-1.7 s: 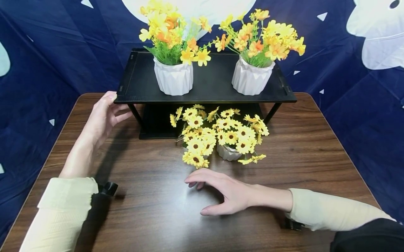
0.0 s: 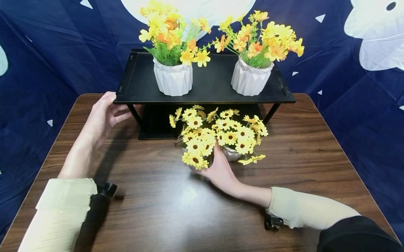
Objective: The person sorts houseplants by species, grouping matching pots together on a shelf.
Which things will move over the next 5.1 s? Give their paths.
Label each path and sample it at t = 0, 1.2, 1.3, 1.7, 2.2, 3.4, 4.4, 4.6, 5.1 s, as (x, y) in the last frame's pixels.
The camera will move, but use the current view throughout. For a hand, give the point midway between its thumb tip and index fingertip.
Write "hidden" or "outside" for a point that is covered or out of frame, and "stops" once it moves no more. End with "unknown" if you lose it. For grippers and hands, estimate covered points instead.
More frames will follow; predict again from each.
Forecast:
white pot of yellow dark-centered daisies: (196, 142) (196, 142) (195, 142) (189, 143) (178, 138) (178, 123) (177, 119) stops
right hand: (200, 152) (205, 153) (204, 153) (201, 150) (191, 139) (178, 121) (174, 112) (174, 112) (177, 115)

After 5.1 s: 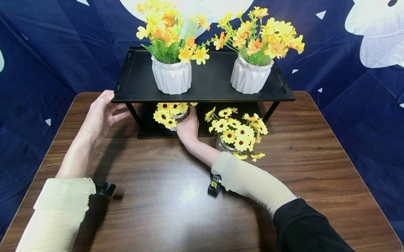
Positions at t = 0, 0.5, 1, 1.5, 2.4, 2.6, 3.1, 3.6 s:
right hand: (176, 113) (174, 112) (173, 115) (174, 119) (176, 137) (180, 144) (189, 163) (207, 173)

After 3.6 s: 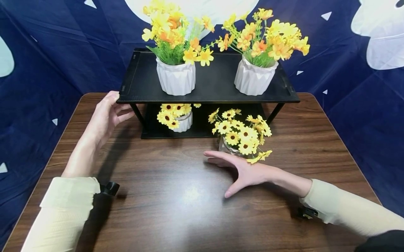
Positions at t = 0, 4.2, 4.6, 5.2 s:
white pot of yellow dark-centered daisies: (235, 140) hidden (242, 120) (241, 117)

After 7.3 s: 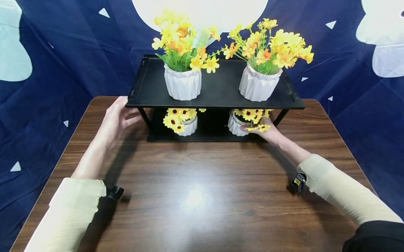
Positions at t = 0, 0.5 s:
right hand: (238, 119) (249, 126)

